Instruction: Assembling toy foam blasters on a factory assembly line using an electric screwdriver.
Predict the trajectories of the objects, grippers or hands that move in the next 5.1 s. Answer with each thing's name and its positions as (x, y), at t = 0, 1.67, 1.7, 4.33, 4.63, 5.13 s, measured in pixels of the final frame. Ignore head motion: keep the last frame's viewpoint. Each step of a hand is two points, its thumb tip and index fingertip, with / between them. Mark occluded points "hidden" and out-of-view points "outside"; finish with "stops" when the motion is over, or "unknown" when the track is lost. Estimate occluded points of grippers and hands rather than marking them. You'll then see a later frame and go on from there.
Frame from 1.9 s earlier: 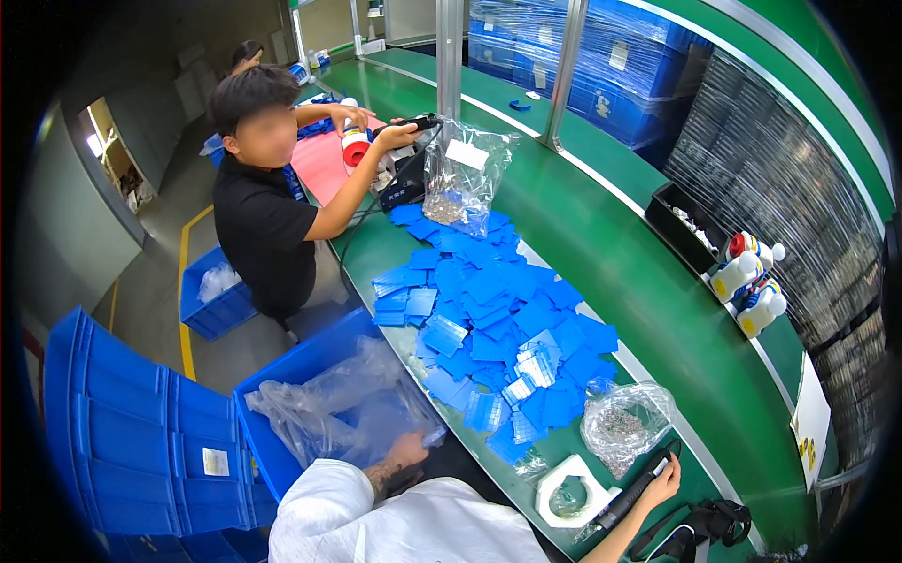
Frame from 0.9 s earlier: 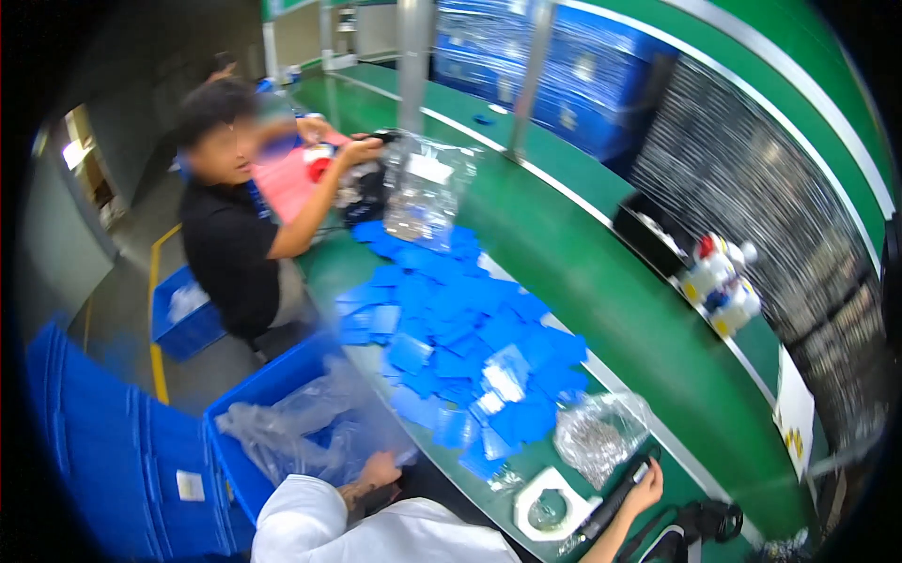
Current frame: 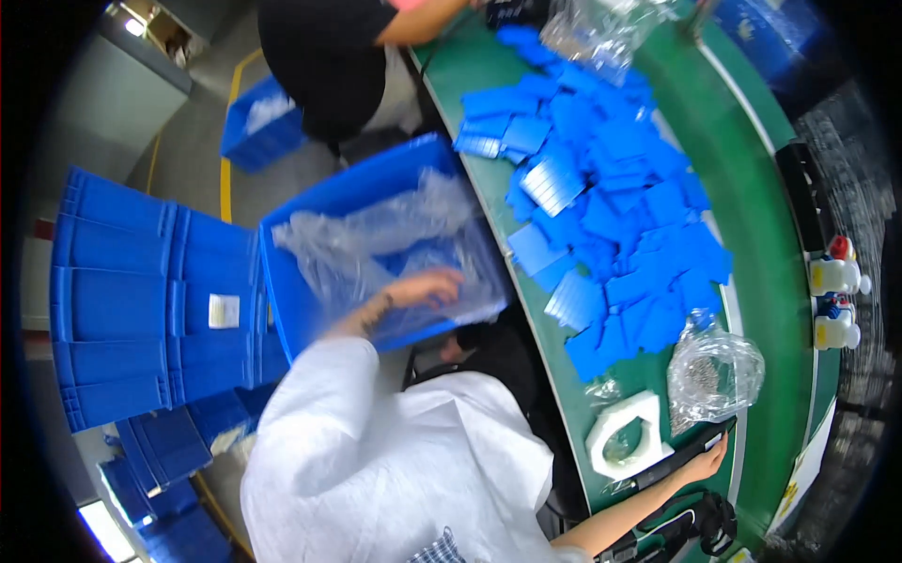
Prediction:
handful of blue plastic covers: hidden hidden hidden hidden (397, 274) (363, 243)
left hand: (448, 290)/(455, 284) (394, 222)/(389, 219) (391, 218)/(386, 215) (398, 297)/(400, 295) (370, 283)/(372, 281) (353, 248)/(347, 241)
right hand: (721, 442)/(724, 430) (727, 473)/(733, 466) (727, 471)/(734, 463) (712, 442)/(717, 436) (713, 438)/(716, 429) (715, 438)/(718, 428)

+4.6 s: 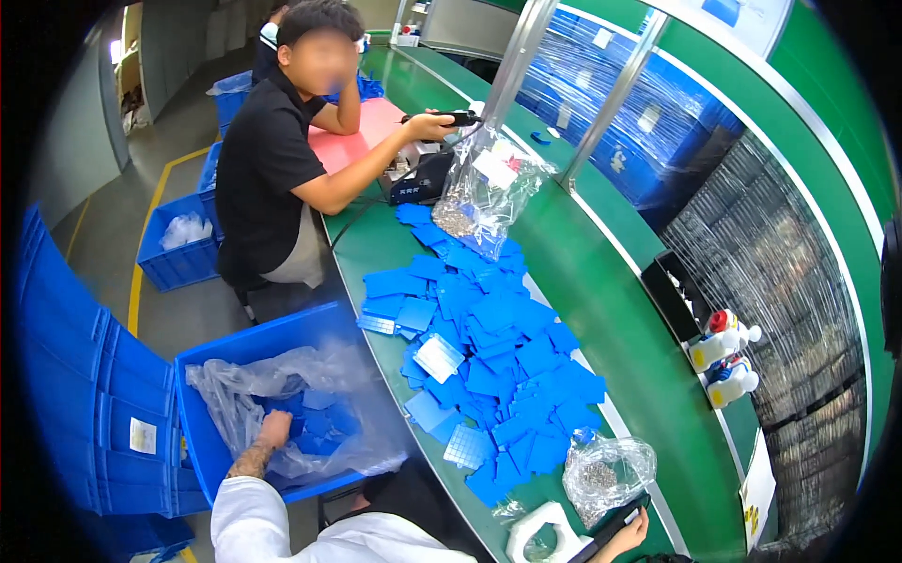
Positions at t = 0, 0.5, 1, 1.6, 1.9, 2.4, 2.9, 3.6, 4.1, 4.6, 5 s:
handful of blue plastic covers: (307, 422) (282, 395) (461, 296) (454, 284) (448, 282) (448, 282) (448, 282) (448, 282) (448, 282) (448, 282) hidden
left hand: (282, 430)/(284, 427) (272, 398)/(265, 390) (441, 289)/(436, 277) (448, 264)/(426, 254) (449, 265)/(425, 250) (486, 471)/(494, 468) (496, 533)/(505, 525) (497, 533)/(504, 526) (498, 533)/(506, 526) (492, 536)/(500, 528) (483, 522)/(489, 522)

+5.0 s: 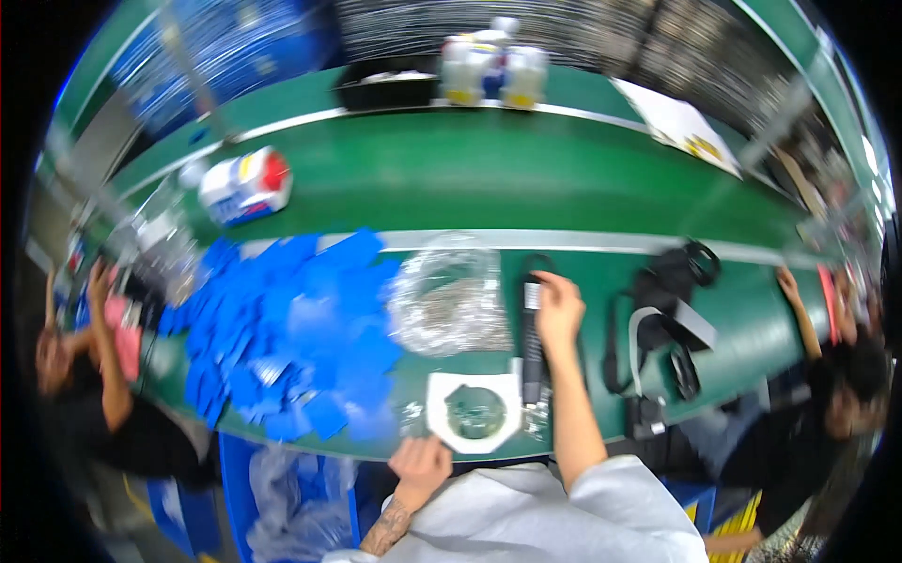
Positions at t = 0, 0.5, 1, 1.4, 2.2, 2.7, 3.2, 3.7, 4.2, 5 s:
white and blue toy blaster: (245, 187) (245, 187) (263, 185) (309, 188) (388, 417) (494, 428) (484, 440) stops
blue plastic battery cover: hidden hidden hidden hidden hidden hidden (365, 364) (373, 345) (361, 344) (455, 380)
left hand: (435, 444)/(438, 441) (450, 450)/(450, 445) (463, 443)/(462, 433) (471, 447)/(470, 439) (370, 408)/(407, 397) (459, 440)/(451, 381) (463, 439)/(441, 409) (396, 367)/(378, 338) (368, 340)/(357, 322) (442, 396)/(428, 328)
right hand: (549, 287)/(543, 276) (570, 263)/(567, 242) (280, 190)/(273, 162) (293, 201)/(292, 150) (439, 452)/(423, 463) (555, 384)/(539, 361) (552, 387)/(544, 357) (515, 399)/(523, 344) stops

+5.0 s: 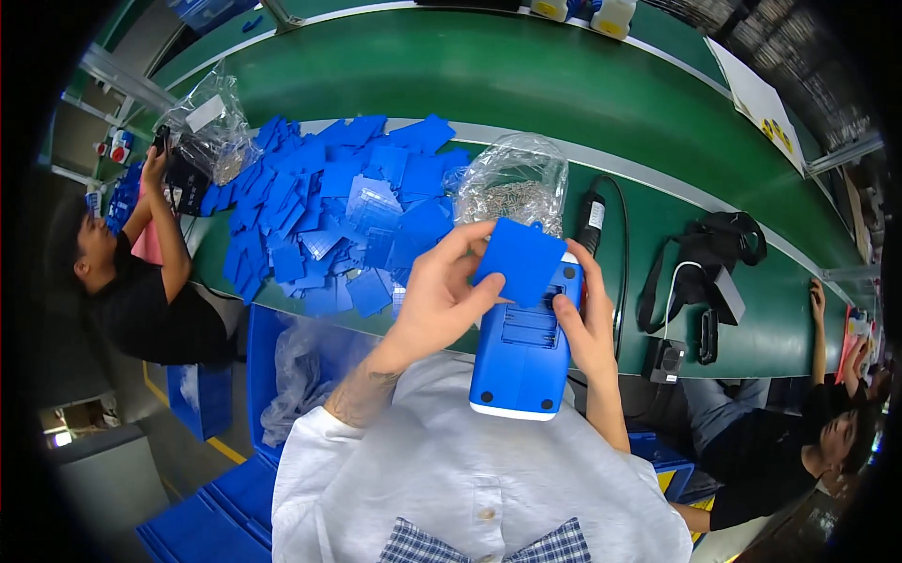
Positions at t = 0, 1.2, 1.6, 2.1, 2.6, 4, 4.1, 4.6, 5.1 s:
black electric screwdriver: (591, 229) (591, 229) (591, 229) (591, 229) (591, 229) (744, 315) (744, 321) (725, 368) (724, 377)
blue plastic battery cover: (521, 262) (537, 311) (533, 314) (527, 317) (539, 317) stops
small metal screw: hidden hidden hidden hidden hidden hidden (521, 198) (531, 250) (548, 272)
left hand: (498, 279)/(495, 210) (517, 309)/(521, 275) (513, 310)/(521, 280) (507, 318)/(516, 287) (526, 296)/(526, 247) (514, 204)/(516, 199) (515, 209)/(516, 201) (519, 253)/(525, 243) (533, 269)/(538, 259)
right hand: (556, 297)/(572, 247) (573, 292)/(574, 250) (582, 284)/(572, 251) (576, 281)/(565, 253) (565, 295)/(572, 253) (811, 342)/(812, 272) (806, 352)/(811, 270) (758, 436)/(790, 304) (746, 441)/(774, 304)

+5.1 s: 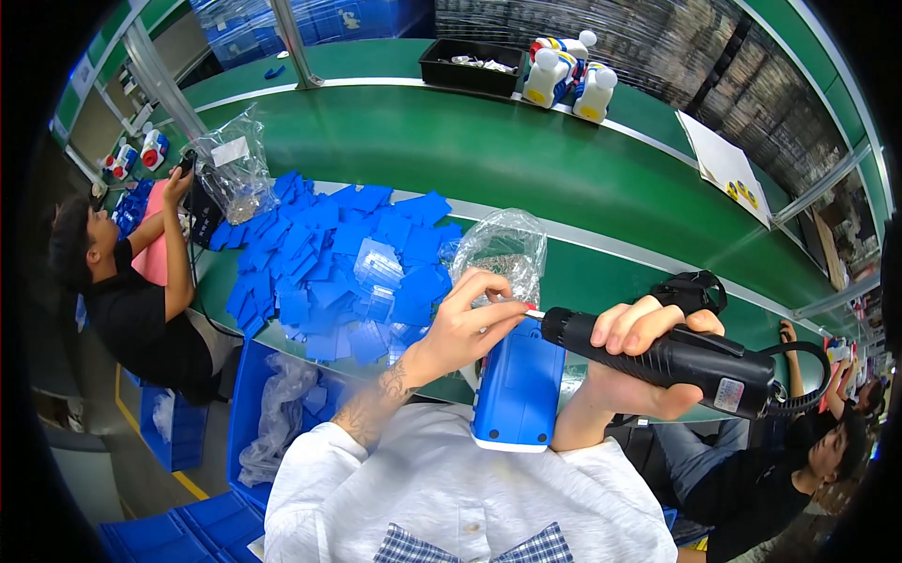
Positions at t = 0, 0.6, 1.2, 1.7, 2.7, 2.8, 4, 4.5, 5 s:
white and blue toy blaster: (519, 383) (520, 377) (521, 371) (496, 374) (450, 377) (450, 375) (537, 123) (484, 116) (509, 175)
black electric screwdriver: (662, 359) (642, 318) (629, 296) (621, 298) (561, 320) stops
left hand: (515, 319)/(520, 309) (526, 353)/(536, 330) (528, 352)/(535, 305) unknown
right hand: (698, 414)/(701, 310) (629, 338)/(638, 267) (595, 304)/(608, 254) (577, 309)/(594, 255) (551, 305)/(577, 293) (553, 305)/(578, 291) (552, 162)/(591, 147) (568, 174)/(601, 156) (600, 247)/(615, 230)

